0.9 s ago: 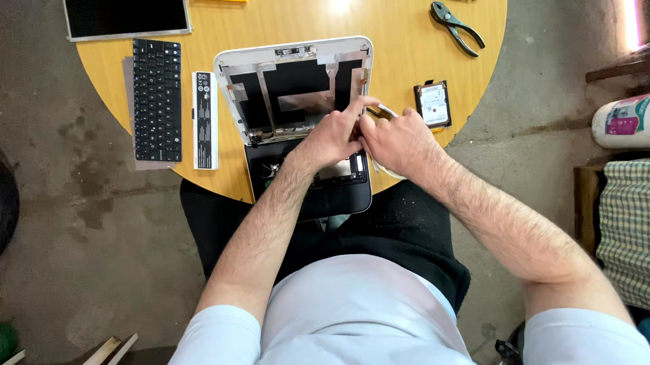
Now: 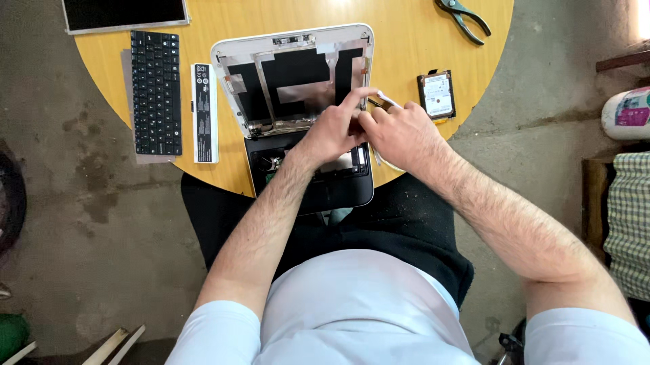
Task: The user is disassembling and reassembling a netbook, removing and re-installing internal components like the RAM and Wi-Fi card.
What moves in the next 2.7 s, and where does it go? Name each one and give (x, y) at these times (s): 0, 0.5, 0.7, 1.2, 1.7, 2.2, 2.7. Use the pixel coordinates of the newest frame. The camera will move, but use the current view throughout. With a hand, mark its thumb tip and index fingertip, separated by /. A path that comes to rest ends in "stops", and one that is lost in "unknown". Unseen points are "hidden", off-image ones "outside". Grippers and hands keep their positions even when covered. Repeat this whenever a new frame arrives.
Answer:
red and orange screwdriver: hidden (365, 133) (363, 135) (390, 138) (418, 142) (449, 146) (436, 150)
left hand: (367, 139)/(377, 93) (365, 189)/(363, 171) (373, 203)/(370, 188) (370, 199)/(371, 195) (367, 197)/(369, 195) stops
right hand: (369, 131)/(372, 124) (372, 131)/(378, 129) (373, 132)/(377, 134) (370, 132)/(375, 136) (369, 134)/(371, 140) (437, 145)/(447, 138) (436, 146)/(434, 144)

